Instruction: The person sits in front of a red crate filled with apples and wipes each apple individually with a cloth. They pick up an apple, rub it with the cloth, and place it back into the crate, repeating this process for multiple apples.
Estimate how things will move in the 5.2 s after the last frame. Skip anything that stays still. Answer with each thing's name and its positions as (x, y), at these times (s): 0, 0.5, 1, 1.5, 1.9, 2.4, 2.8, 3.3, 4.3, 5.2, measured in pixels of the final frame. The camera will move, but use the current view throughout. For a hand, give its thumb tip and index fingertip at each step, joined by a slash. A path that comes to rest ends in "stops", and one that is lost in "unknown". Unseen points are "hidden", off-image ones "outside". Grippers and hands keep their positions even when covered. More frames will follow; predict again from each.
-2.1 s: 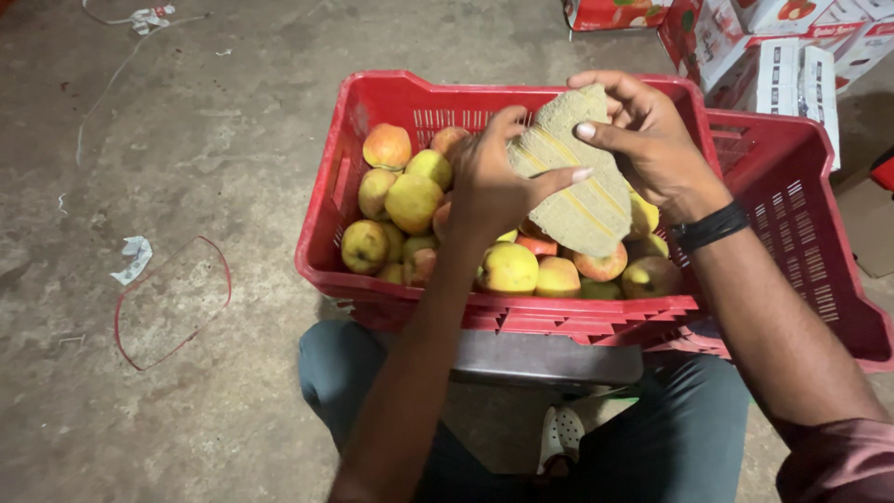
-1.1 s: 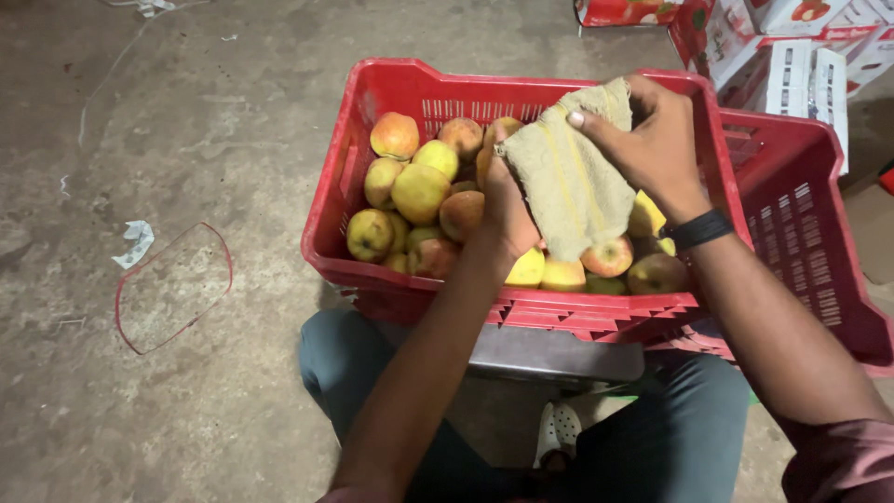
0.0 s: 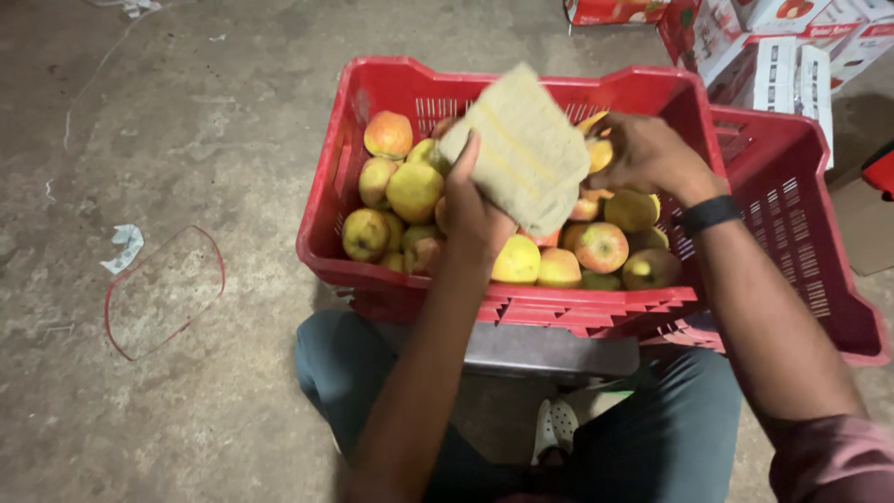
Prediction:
beige cloth with yellow stripes: (520, 148) (516, 209) (508, 166) (507, 143) (533, 139) (519, 195) (512, 184) (514, 186) (497, 160) (487, 149)
red and yellow apple: (598, 151) (531, 183) (518, 226) (525, 169) (534, 185) (528, 164) (523, 172) (528, 175) (522, 174) (520, 170)
left hand: (472, 133)/(499, 109) (461, 171)/(507, 152) (453, 167)/(540, 164) (462, 137)/(508, 117) (491, 122)/(534, 124) (471, 141)/(514, 131) (466, 136)/(517, 121) (463, 144)/(511, 130) (455, 143)/(495, 125) (444, 147)/(483, 122)
right hand: (587, 189)/(592, 130) (546, 178)/(535, 145) (538, 230)/(504, 192) (526, 198)/(519, 142) (532, 170)/(519, 159) (528, 193)/(527, 133) (537, 150)/(534, 135) (532, 195)/(529, 149) (510, 206)/(507, 146) (510, 209)/(507, 135)

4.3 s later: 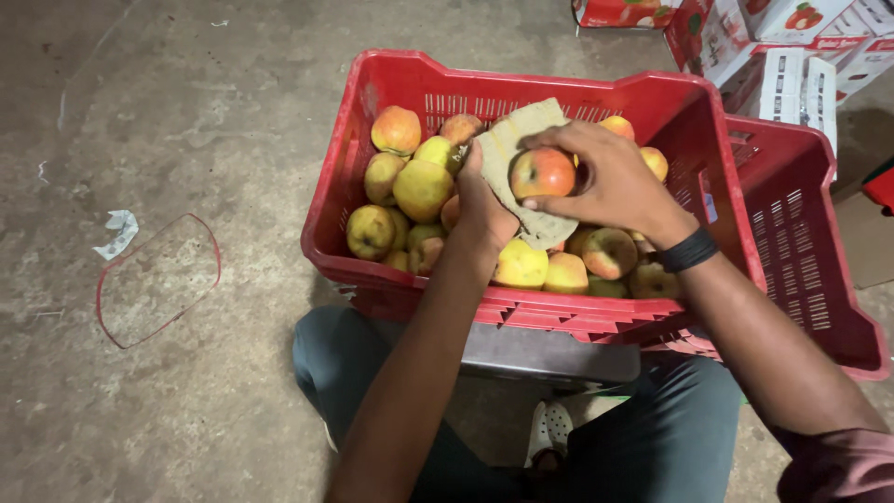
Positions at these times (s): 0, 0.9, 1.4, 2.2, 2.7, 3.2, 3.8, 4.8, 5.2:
beige cloth with yellow stripes: (514, 159) (505, 148) (503, 153) (516, 199) (519, 191) (511, 186) (509, 182) (500, 195) (493, 195)
red and yellow apple: (542, 175) (540, 170) (537, 185) (533, 175) (551, 147) (551, 196) (568, 203) (529, 169) (525, 182)
left hand: (473, 141)/(514, 124) (461, 144)/(501, 120) (463, 146)/(503, 122) (466, 155)/(511, 135) (468, 164)/(512, 158) (462, 167)/(494, 158) (461, 171)/(494, 161) (449, 181)/(483, 169) (447, 177)/(486, 160)
right hand: (532, 207)/(532, 145) (531, 210)/(533, 134) (531, 205)/(526, 137) (543, 170)/(537, 118) (540, 183)/(563, 113) (547, 216)/(528, 150) (537, 202)/(537, 172) (528, 208)/(525, 131) (533, 211)/(525, 155)

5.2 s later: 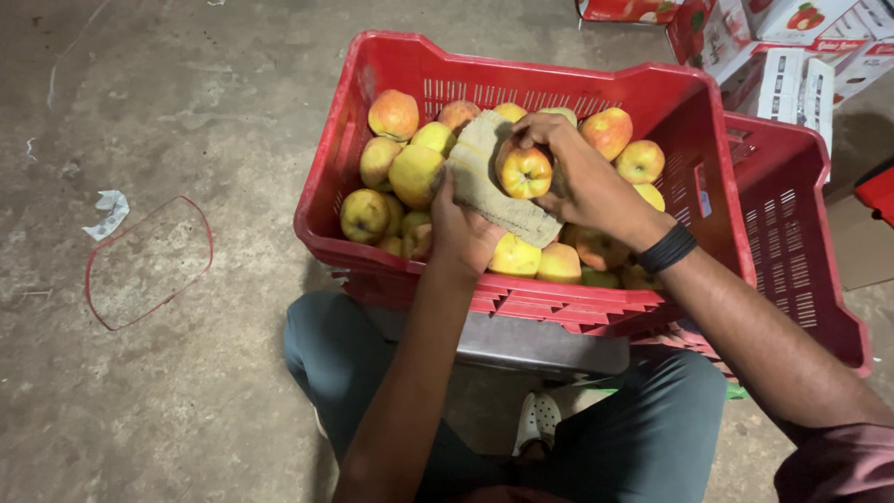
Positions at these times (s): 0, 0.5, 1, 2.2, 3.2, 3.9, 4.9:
red and yellow apple: (525, 172) (513, 179) (531, 153) (539, 174) (538, 155) (526, 145) (531, 163)
left hand: (446, 165)/(486, 149) (445, 164)/(485, 153) (449, 163)/(488, 157) (452, 161)/(482, 154) (452, 159)/(487, 153) (447, 155)/(490, 143) (479, 156)/(514, 145)
right hand: (532, 202)/(527, 144) (517, 224)/(498, 164) (528, 198)/(531, 118) (539, 209)/(533, 142) (549, 169)/(556, 116) (554, 155)/(564, 110) (537, 201)/(529, 131)

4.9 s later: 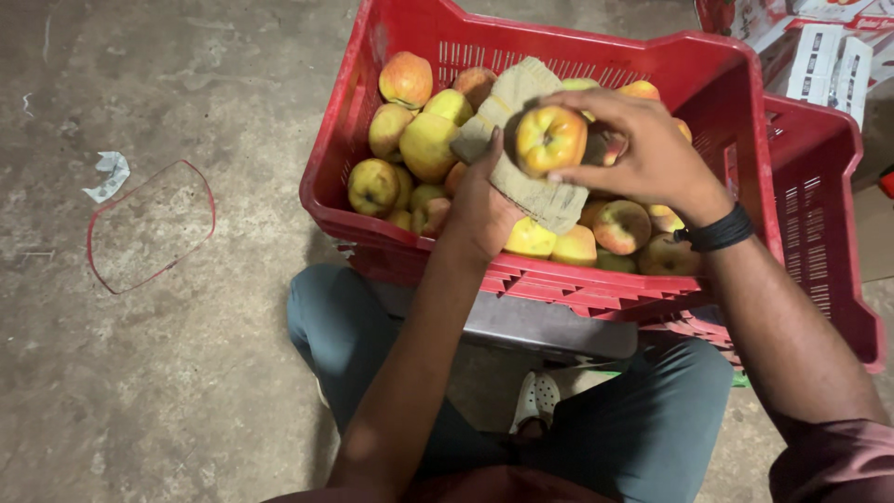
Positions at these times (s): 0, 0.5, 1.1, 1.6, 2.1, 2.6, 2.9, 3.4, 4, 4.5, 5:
beige cloth with yellow stripes: (511, 148) (520, 162) (513, 151) (521, 151) (507, 149) (514, 152) (521, 146) (532, 142) (534, 142) (540, 145) (539, 149)
red and yellow apple: (550, 140) (545, 127) (557, 145) (563, 113) (533, 148) (557, 132) (573, 118) (802, 71) (751, 296) hidden hidden
left hand: (495, 131)/(532, 120) (491, 138)/(516, 130) (492, 138)/(520, 127) (494, 135)/(519, 123) (489, 132)/(520, 117) (498, 136)/(520, 125) (499, 137)/(516, 127) (495, 136)/(520, 123) (497, 134)/(513, 125) (503, 137)/(517, 125) (515, 141)/(527, 125)
right hand: (556, 180)/(552, 104) (560, 162)/(555, 74) (566, 182)/(567, 79) (563, 158)/(565, 67) (547, 190)/(541, 114) (547, 175)/(550, 94) (561, 155)/(584, 71) (783, 109)/(847, 58) (736, 267)/(743, 256) (737, 267)/(749, 259) (749, 149)/(758, 124)

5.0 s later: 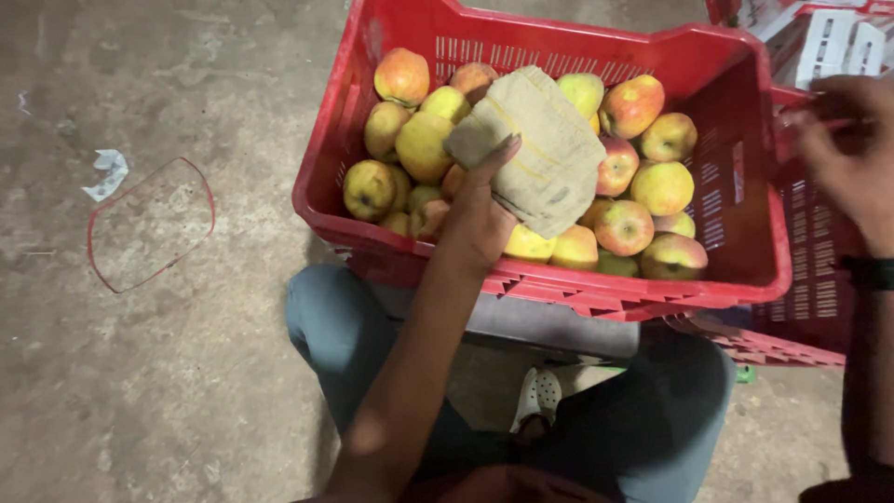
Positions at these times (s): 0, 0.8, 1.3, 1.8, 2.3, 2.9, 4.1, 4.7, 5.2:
beige cloth with yellow stripes: (534, 148) (535, 170) (516, 168) (512, 164) (530, 173) (536, 165) (544, 167) (544, 172) (540, 174)
yellow apple: (662, 187) (596, 151) (537, 175) (547, 165) (545, 146) (550, 150) (559, 145) (565, 164) (575, 175)
left hand: (508, 141)/(522, 122) (492, 133)/(529, 117) (475, 134)/(519, 117) (472, 133)/(513, 113) (491, 116)/(533, 101) (497, 114)/(537, 99) (518, 101)/(563, 103) (520, 114)/(557, 108) (516, 121)/(560, 113)
right hand: (758, 144)/(768, 116) (611, 199)/(604, 114) (544, 210)/(534, 146) (540, 193)/(526, 124) (558, 152)/(552, 106) (567, 143)/(565, 104) (561, 190)/(569, 107) (570, 203)/(568, 134) (573, 216)/(567, 142)

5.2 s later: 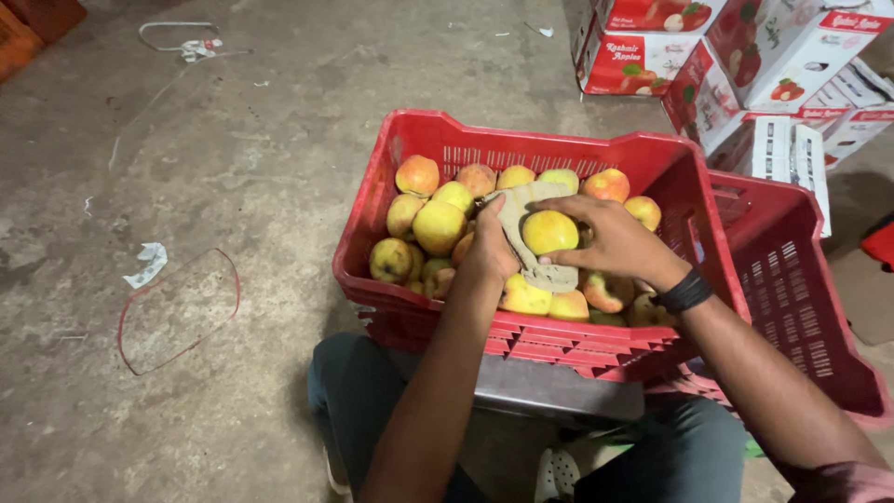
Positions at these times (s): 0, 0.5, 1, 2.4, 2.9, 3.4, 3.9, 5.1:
beige cloth with yellow stripes: (525, 238) (532, 241) (527, 243) (524, 246) (522, 243) (526, 244) (529, 242) (514, 215)
yellow apple: (550, 233) (539, 198) (537, 218) (534, 220) (533, 220) (535, 216) (537, 215) (536, 242)
left hand: (503, 196)/(537, 190) (499, 198)/(531, 191) (495, 199)/(528, 190) (488, 207)/(518, 191) (485, 206)/(515, 190) (484, 205)/(515, 188) (481, 206)/(516, 191) (474, 205)/(509, 190)
right hand: (549, 261)/(539, 206) (542, 231)/(547, 170) (546, 214)/(542, 191) (537, 246)/(533, 196) (538, 241)/(532, 193) (539, 231)/(533, 185) (552, 193)/(548, 175) (541, 216)/(530, 208)

